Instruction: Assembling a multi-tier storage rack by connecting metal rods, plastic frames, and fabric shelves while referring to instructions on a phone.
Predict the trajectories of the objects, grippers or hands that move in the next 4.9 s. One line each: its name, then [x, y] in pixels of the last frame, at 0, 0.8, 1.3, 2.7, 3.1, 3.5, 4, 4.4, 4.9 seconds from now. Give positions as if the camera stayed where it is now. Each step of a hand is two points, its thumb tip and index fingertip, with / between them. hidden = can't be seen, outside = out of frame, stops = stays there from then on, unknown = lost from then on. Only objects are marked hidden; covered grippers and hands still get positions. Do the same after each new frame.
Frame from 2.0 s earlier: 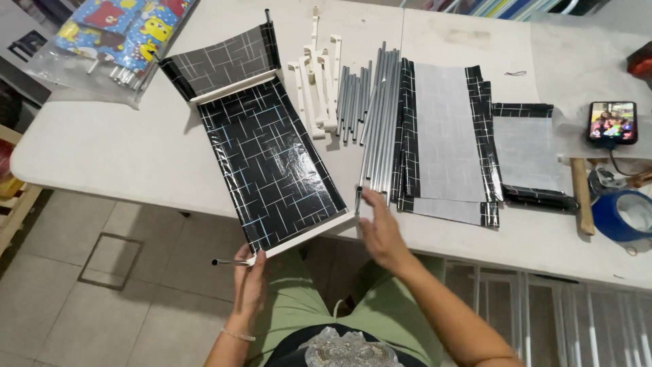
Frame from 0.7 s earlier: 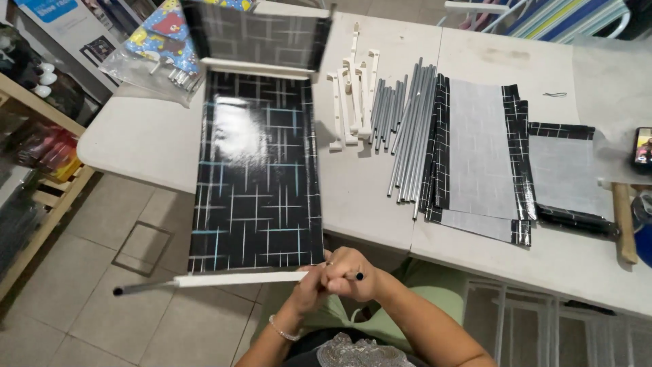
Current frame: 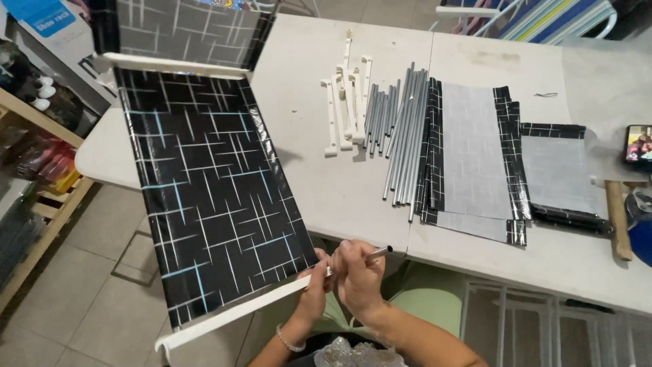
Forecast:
black patterned fabric shelf with white end frames: [209, 189] [244, 180] [252, 176] [226, 165] [222, 173] [232, 161] [245, 159] [248, 149] [263, 144]
small black patterned fabric side panel: [183, 29] [259, 59] [263, 39] [259, 28] [234, 51] [237, 65] [251, 71] [267, 68] [302, 33]
short gray metal rod: [365, 257] [351, 243] [370, 260] [386, 128] stops
short gray metal rod: [165, 359] [142, 244] [144, 273] [204, 295] [254, 263] [311, 228] [329, 228] [339, 248] [364, 280]
short gray metal rod: hidden [207, 41] [203, 22] outside [208, 12] [227, 26] [247, 34] [270, 32] [310, 7]
short gray metal rod: [263, 36] [313, 74] [326, 51] [307, 71] [273, 91] [257, 106] [266, 109] [268, 107] [247, 116]
left hand: [325, 261]/[333, 255] [323, 253]/[328, 265] [332, 261]/[335, 286] [293, 271]/[302, 280] [291, 263]/[291, 287] [289, 255]/[292, 260] [293, 261]/[240, 233] [291, 254]/[284, 259] [314, 295]/[316, 295]
right hand: [344, 243]/[349, 272] [348, 242]/[340, 252] [345, 254]/[350, 276] [382, 143]/[388, 120] [343, 179]/[363, 147] [285, 244]/[276, 230] [290, 235]/[294, 232] [288, 261]/[308, 253] [324, 285]/[346, 299]

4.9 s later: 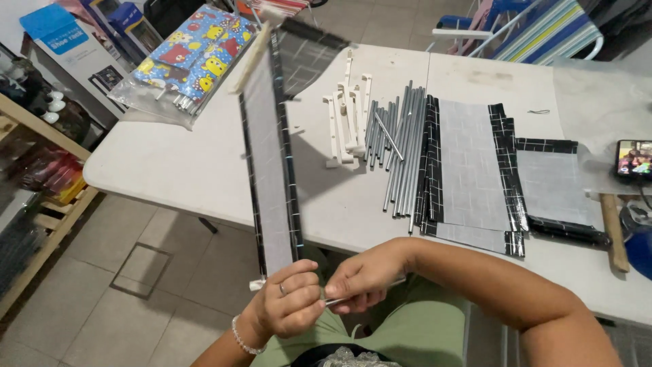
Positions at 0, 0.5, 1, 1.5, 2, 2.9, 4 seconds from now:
black patterned fabric shelf with white end frames: [269, 158] [197, 163] [196, 190] [305, 157] [246, 171] [302, 164] [188, 229]
small black patterned fabric side panel: [308, 56] [197, 31] [183, 102] [405, 29] [291, 36] [400, 19] [198, 97]
short gray metal rod: [365, 291] [355, 283] [368, 252] [387, 340] [368, 328] [395, 348] [400, 146]
short gray metal rod: [316, 34] [258, 47] [179, 65] hidden hidden hidden [175, 56]
short gray metal rod: [255, 131] [232, 141] [201, 153] hidden hidden hidden [229, 139]
left hand: [316, 305]/[317, 305] [316, 321]/[314, 326] [324, 288]/[319, 300] [369, 349]/[378, 345] [330, 333]/[317, 346] [348, 357]/[343, 361] [201, 312]/[185, 342]
right hand: [326, 296]/[347, 310] [324, 321]/[341, 297] [334, 302]/[346, 263] [358, 357]/[388, 351] [340, 338]/[342, 326] [362, 352]/[387, 359] [390, 150]/[397, 152]

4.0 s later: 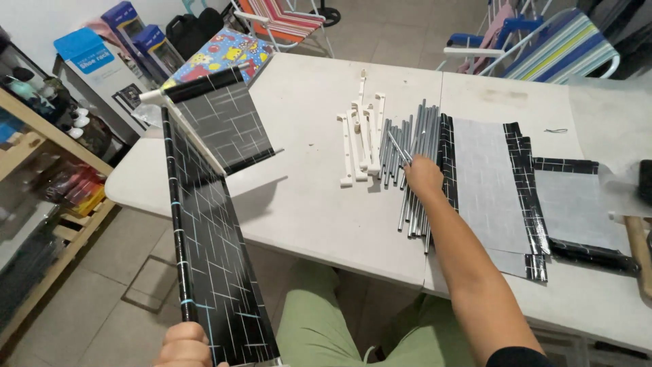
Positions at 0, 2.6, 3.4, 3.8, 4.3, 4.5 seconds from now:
black patterned fabric shelf with white end frames: [212, 250] [296, 290] [248, 209] [234, 160] [256, 184] [257, 138]
small black patterned fabric side panel: [226, 120] [449, 212] [391, 145] [336, 169] [326, 186] [309, 213]
short gray metal rod: [206, 83] [462, 171] [394, 161] [379, 36] [348, 96] [321, 149]
short gray metal rod: [254, 161] [446, 269] [376, 296] [338, 312] [315, 291] [315, 283]
left hand: [224, 335]/outside outside/[99, 364] [173, 313]/[154, 298] [199, 237]/[192, 226] [255, 218]/[259, 206] [210, 213]/[233, 204]
right hand: [405, 166]/[413, 169] [495, 190]/[500, 194] [448, 231]/[453, 216] [401, 307]/[384, 313] [348, 289]/[341, 295] [345, 288]/[339, 289]

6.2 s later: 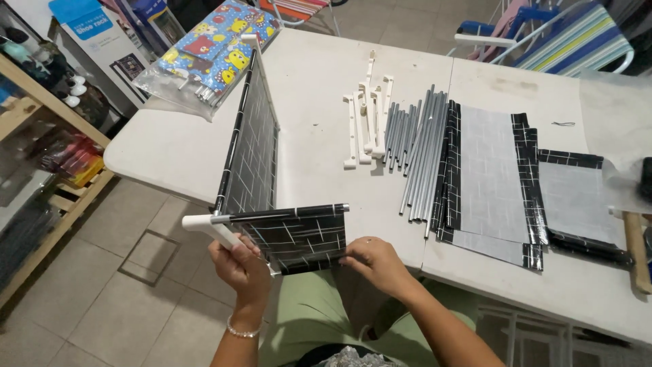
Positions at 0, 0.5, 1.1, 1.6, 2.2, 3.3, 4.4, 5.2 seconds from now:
black patterned fabric shelf with white end frames: [251, 153] [256, 154] [241, 160] [244, 159] [253, 156] [291, 148] [263, 141] [289, 139]
small black patterned fabric side panel: [295, 239] [321, 239] [387, 226] [481, 238] [589, 201] stops
short gray metal rod: [280, 214] [297, 219] [291, 211] [230, 221] [258, 225] [369, 238] [349, 282] [366, 304]
short gray metal rod: [311, 267] [317, 268] [311, 266] [307, 271] [313, 268] [340, 275] [289, 256] [288, 257]
left hand: [235, 244]/[239, 243] [248, 247]/[249, 244] [226, 243]/[232, 246] [202, 251]/[212, 244] [225, 250]/[227, 248] [304, 263]/[305, 253] [303, 302]/[281, 278] [307, 299]/[307, 292]
right hand: [342, 261]/[345, 262] [361, 234]/[360, 234] [406, 223]/[402, 218] [505, 231]/[500, 233] [569, 205]/[568, 208] [351, 240]/[350, 223] [342, 291]/[341, 284] [330, 322]/[341, 314]

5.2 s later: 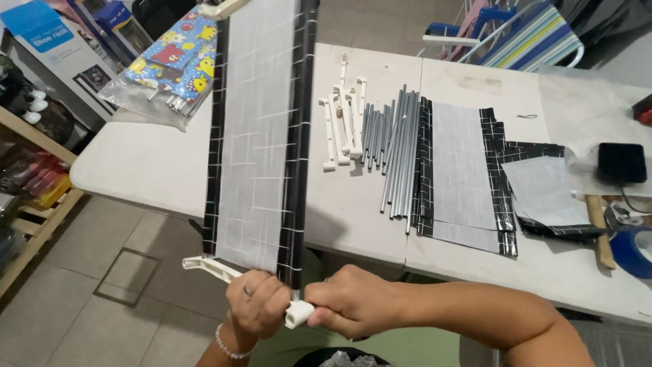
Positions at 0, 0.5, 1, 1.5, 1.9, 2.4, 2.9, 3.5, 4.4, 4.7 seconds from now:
black patterned fabric shelf with white end frames: [260, 143] [264, 153] [245, 154] [249, 144] [261, 158] [265, 163] [256, 168] [279, 165] [271, 167] [297, 168]
short gray metal rod: [346, 301] [380, 218] [369, 151] hidden hidden hidden hidden hidden hidden hidden
short gray metal rod: [267, 261] [266, 261] [270, 272] [292, 257] [322, 265] [331, 271] [332, 272] [334, 282] [337, 274] [343, 277]
left hand: [287, 301]/[288, 294] [248, 309]/[243, 297] [220, 305]/[238, 311] [239, 281]/[240, 303] [255, 289]/[267, 280] [267, 258]/[259, 268] [301, 265]/[300, 264] [292, 277]/[293, 273] [294, 270]/[287, 261] [296, 278]/[293, 264]
right hand: [311, 321]/[322, 313] [335, 242]/[351, 235] [369, 174]/[357, 169] [308, 252]/[306, 229] [301, 270]/[294, 272] [295, 284]/[302, 277] [308, 283]/[296, 270] [300, 293]/[297, 279] [303, 283]/[296, 272] [312, 295]/[317, 292]

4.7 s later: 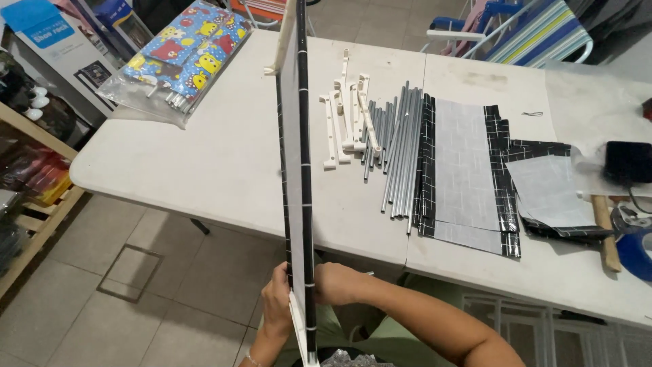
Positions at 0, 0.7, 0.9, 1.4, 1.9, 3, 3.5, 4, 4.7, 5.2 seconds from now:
black patterned fabric shelf with white end frames: [295, 168] [180, 180] [151, 178] [178, 190] [204, 182] [320, 206] [342, 208] [379, 195] [382, 195] [348, 213]
short gray metal rod: [341, 279] [349, 243] [358, 199] [392, 148] [380, 133] hidden hidden hidden hidden hidden
left hand: [294, 279]/[291, 266] [268, 271]/[286, 267] [245, 273]/[268, 279] [256, 286]/[275, 293] [266, 287]/[283, 299] [196, 262]/[216, 270] [207, 254]/[226, 268] [241, 243]/[259, 231] [230, 239]/[246, 253] [220, 256]/[235, 266]
right hand: [310, 297]/[315, 293] [304, 262]/[329, 253] [338, 209]/[337, 207] [392, 155]/[380, 155] [380, 165]/[372, 137] [448, 219]/[435, 227] [463, 224]/[454, 224] [498, 227]/[482, 237] [506, 238]/[492, 236] [470, 230]/[453, 237]

